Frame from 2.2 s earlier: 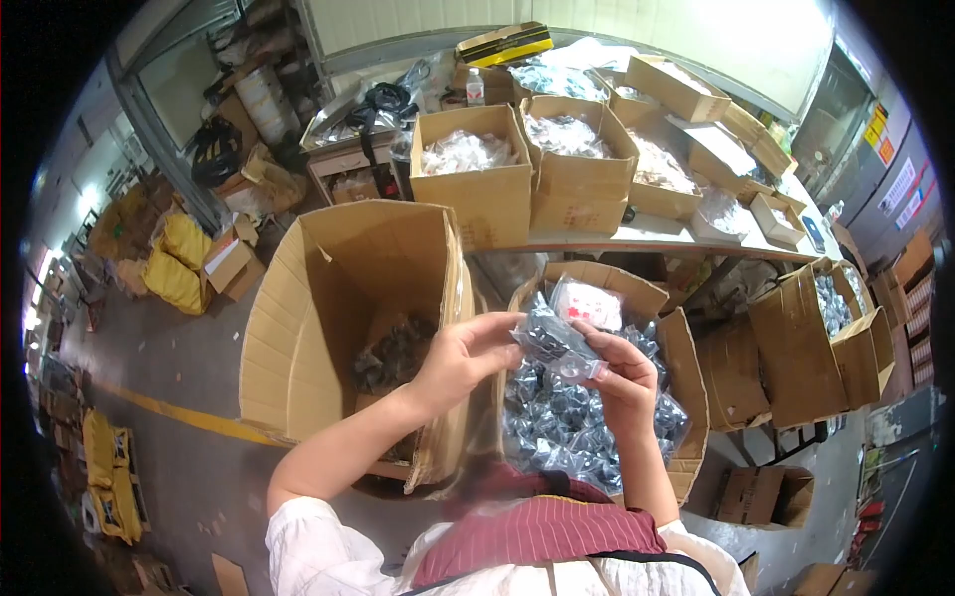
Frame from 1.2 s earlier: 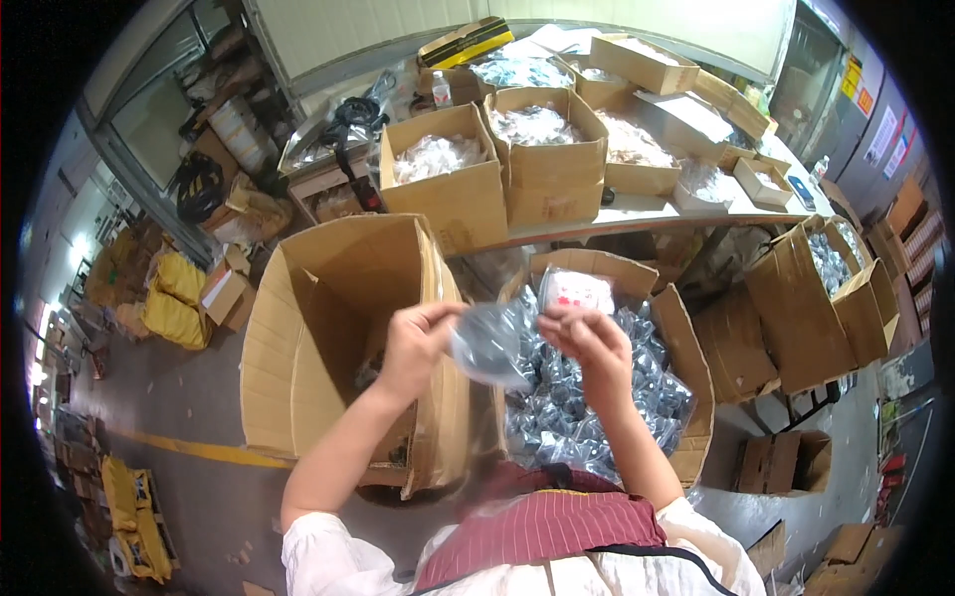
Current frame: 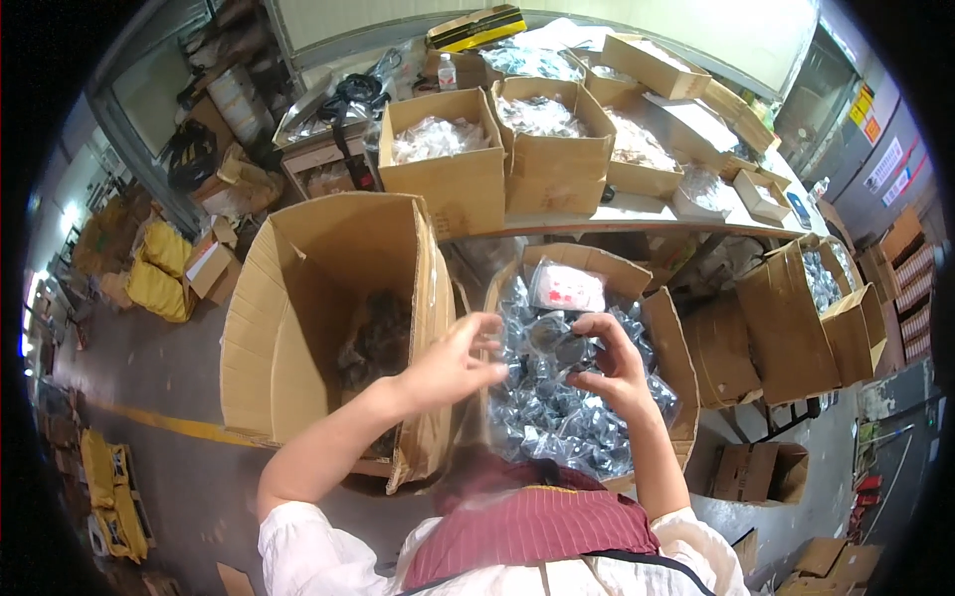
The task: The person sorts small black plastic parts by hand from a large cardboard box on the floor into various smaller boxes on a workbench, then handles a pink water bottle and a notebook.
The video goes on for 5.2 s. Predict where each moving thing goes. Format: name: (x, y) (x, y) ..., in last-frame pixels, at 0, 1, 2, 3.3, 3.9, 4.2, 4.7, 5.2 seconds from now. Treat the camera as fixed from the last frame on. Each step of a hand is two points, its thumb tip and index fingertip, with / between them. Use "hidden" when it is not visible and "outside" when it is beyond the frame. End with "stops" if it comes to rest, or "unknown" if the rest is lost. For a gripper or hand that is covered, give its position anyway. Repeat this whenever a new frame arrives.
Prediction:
clear bag of black plastic parts: (549, 341) (540, 348) (309, 329) hidden hidden hidden hidden hidden
clear bag of black plastic parts: hidden hidden hidden (525, 340) (521, 328) (498, 315) (328, 329) hidden
left hand: (503, 368)/(502, 326) (503, 366)/(515, 314) (357, 259)/(396, 252) (494, 339)/(497, 328) (491, 336)/(502, 313) (444, 303)/(467, 288) (379, 259)/(420, 243) (470, 301)/(478, 288)
right hand: (577, 384)/(580, 332) (572, 384)/(572, 330) (527, 375)/(524, 351) (555, 365)/(560, 313) (548, 348)/(556, 297) (560, 302)/(549, 281) (498, 353)/(498, 312) (533, 354)/(541, 322)

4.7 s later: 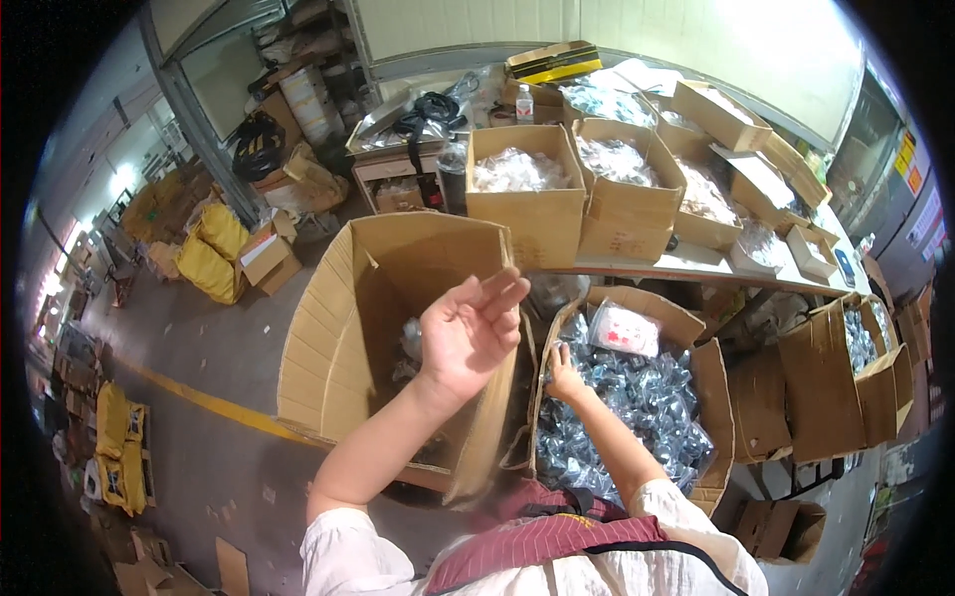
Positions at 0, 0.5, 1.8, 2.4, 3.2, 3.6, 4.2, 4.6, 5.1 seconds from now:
clear bag of black plastic parts: hidden (584, 358) (559, 322) hidden hidden hidden hidden hidden hidden
clear bag of black plastic parts: hidden hidden hidden hidden (600, 365) (598, 402) (592, 384) (584, 367) (433, 260)
left hand: (469, 282)/(511, 274) (548, 334)/(555, 322) (517, 304)/(542, 300) (478, 283)/(518, 289) (570, 377)/(573, 340) (573, 367)/(586, 363) (566, 360)/(577, 348) (568, 355)/(581, 345) (430, 259)/(476, 254)
right hand: (549, 384)/(555, 345) (588, 389)/(599, 359) (612, 353)/(609, 332) (601, 438)/(602, 408) (618, 378)/(609, 363) (612, 405)/(599, 384) (617, 385)/(595, 366) (600, 389)/(599, 347) (593, 453)/(597, 427)

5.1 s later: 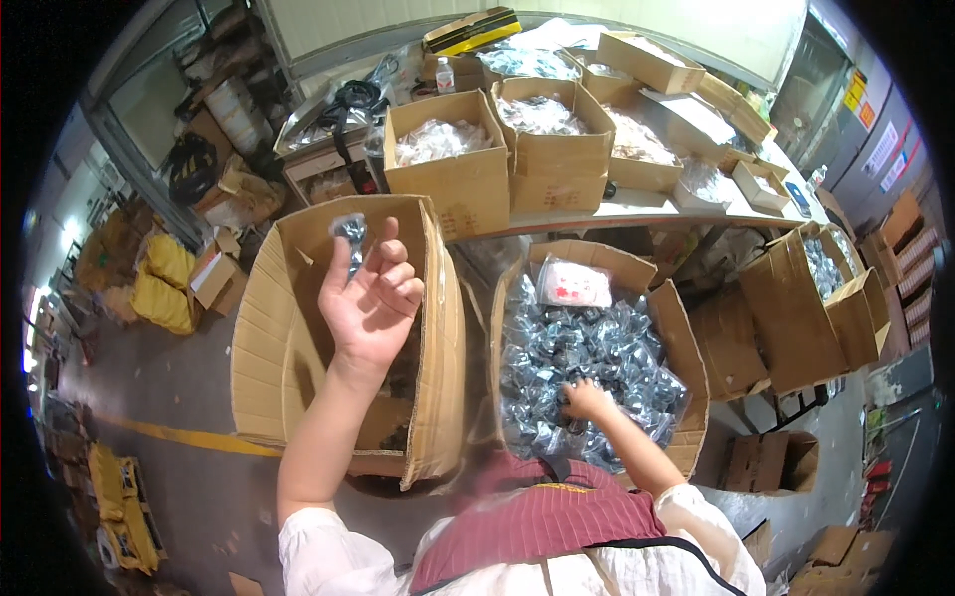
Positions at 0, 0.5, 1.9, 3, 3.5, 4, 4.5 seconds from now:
clear bag of black plastic parts: hidden (575, 342) (542, 335) (508, 313) (511, 323) (520, 321) (529, 322)
left hand: (345, 239)/(393, 226) (513, 329)/(521, 317) (504, 337)/(509, 314) (453, 307)/(470, 295) (474, 323)/(492, 301) (496, 323)/(496, 294) (493, 302)/(500, 292)
right hand: (564, 414)/(564, 386) (588, 376)/(594, 346) (589, 345)/(586, 320) (573, 341)/(553, 314) (545, 349)/(540, 318) (569, 320)/(557, 309) (579, 322)/(561, 307)

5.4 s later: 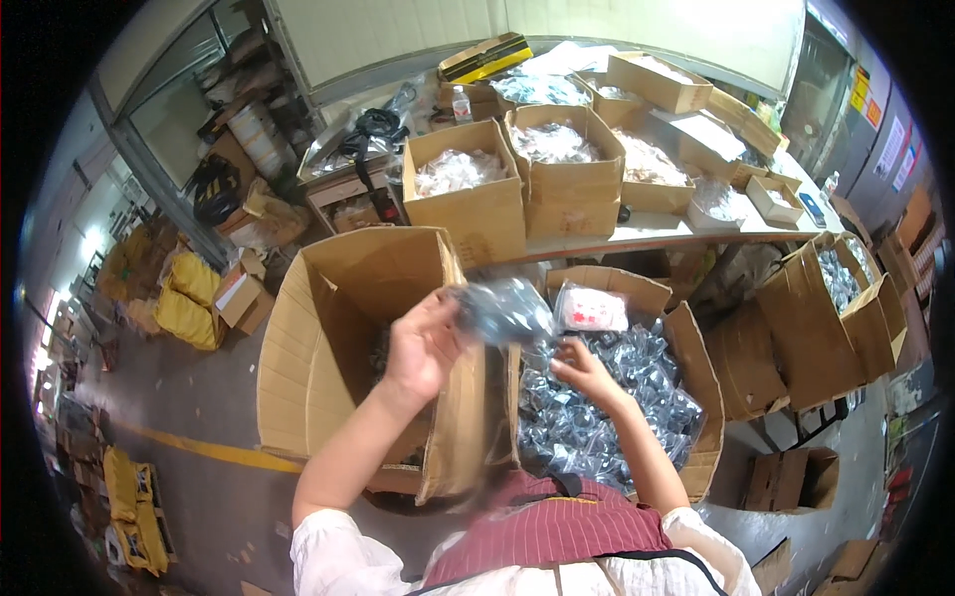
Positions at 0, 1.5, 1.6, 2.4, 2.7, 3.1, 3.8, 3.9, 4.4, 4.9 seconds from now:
clear bag of black plastic parts: hidden (563, 365) (562, 361) (553, 352) (553, 353) (555, 354) (539, 351) (538, 352) (487, 307) hidden
left hand: (449, 303)/(461, 290) (531, 389)/(542, 356) (532, 385)/(544, 354) (513, 364)/(526, 346) (509, 362)/(521, 350) (509, 353)/(518, 345) (515, 357)/(521, 340) (515, 353)/(521, 340) (454, 300)/(474, 307) (448, 298)/(463, 311)
right hand: (551, 371)/(558, 346) (612, 369)/(584, 330) (610, 365)/(583, 330) (594, 372)/(596, 330) (605, 355)/(589, 326) (571, 387)/(577, 328) (576, 361)/(560, 360) (577, 363)/(558, 371) (566, 353)/(547, 376) (581, 453)/(592, 431)

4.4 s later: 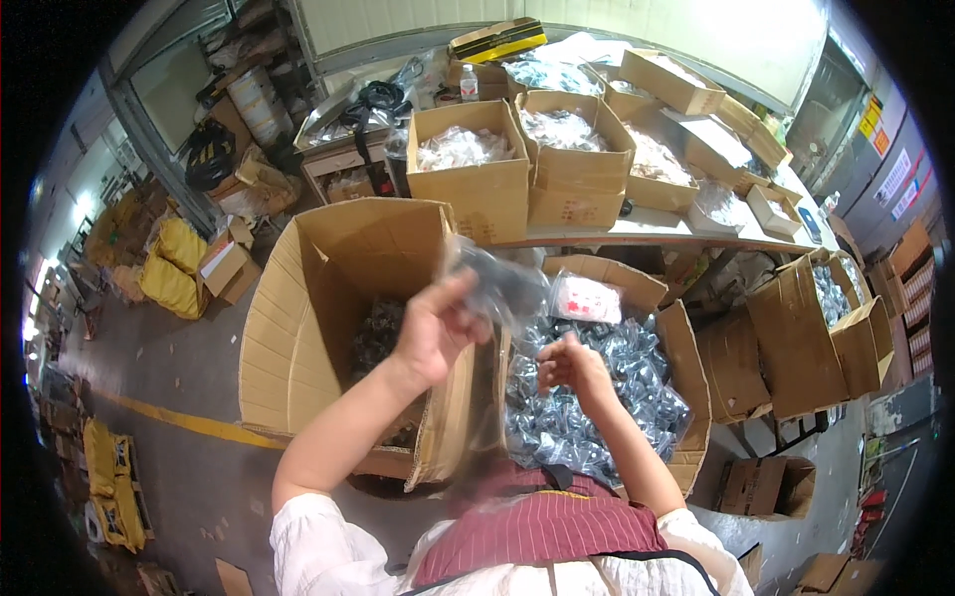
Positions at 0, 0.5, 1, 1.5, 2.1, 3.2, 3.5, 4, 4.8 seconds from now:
clear bag of black plastic parts: hidden hidden (575, 347) (558, 347) (551, 329) hidden hidden hidden hidden
clear bag of black plastic parts: hidden hidden hidden hidden hidden (565, 432) (569, 369) (557, 356) (556, 357)
left hand: (463, 277)/(483, 287) (456, 275)/(471, 290) (540, 369)/(539, 343) (535, 359)/(541, 326) (510, 325)/(526, 304) (489, 311)/(504, 311) (540, 372)/(534, 344) (531, 359)/(531, 328) (537, 382)/(547, 334)
right hand: (567, 342)/(544, 364) (569, 445)/(580, 423) (606, 351)/(604, 357) (606, 350)/(586, 338) (604, 346)/(587, 331) (569, 435)/(562, 421) (583, 371)/(577, 347) (596, 347)/(590, 331) (596, 359)/(580, 334)

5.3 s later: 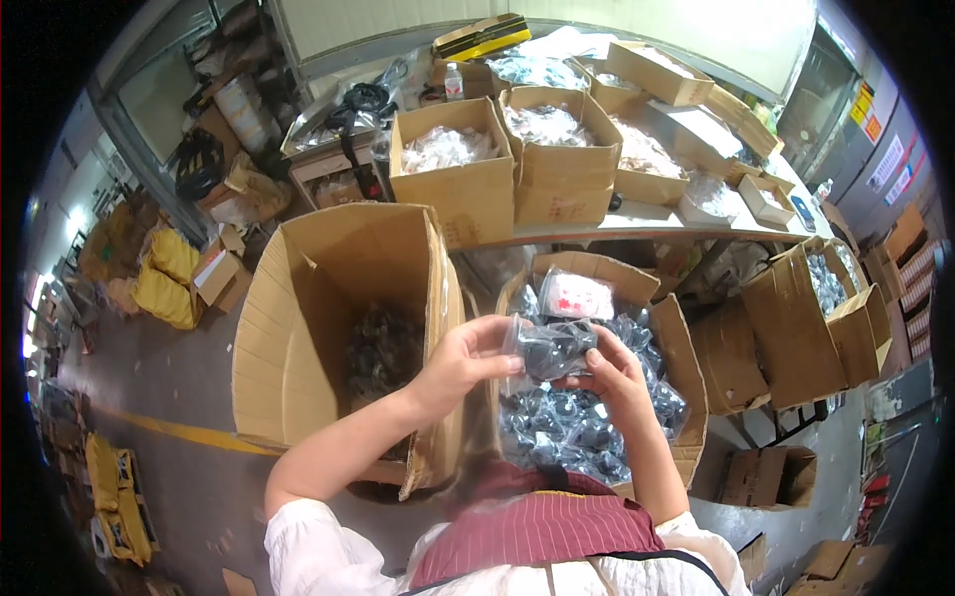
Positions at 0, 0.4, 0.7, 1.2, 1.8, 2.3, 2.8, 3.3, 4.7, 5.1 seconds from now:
clear bag of black plastic parts: (551, 349) (547, 353) (523, 355) (385, 272) hidden hidden hidden hidden hidden hidden
clear bag of black plastic parts: hidden hidden hidden hidden (594, 366) (565, 349) (544, 362) (501, 330) hidden hidden
clear bag of black plastic parts: hidden hidden hidden hidden hidden hidden hidden hidden (571, 372) (561, 355)
left hand: (520, 364)/(530, 329) (525, 367)/(528, 326) (492, 373)/(518, 339) (394, 276)/(442, 274) (529, 403)/(531, 360) (523, 367)/(534, 342) (526, 379)/(541, 333) (455, 325)/(494, 300) (534, 388)/(546, 353) (512, 340)/(532, 345)
right hand: (588, 355)/(574, 327) (585, 360)/(572, 329) (579, 357)/(563, 330) (590, 464)/(605, 433) (596, 369)/(619, 355) (582, 354)/(598, 331) (588, 344)/(572, 331) (584, 395)/(591, 372) (596, 415)/(579, 345) (582, 384)/(586, 330)

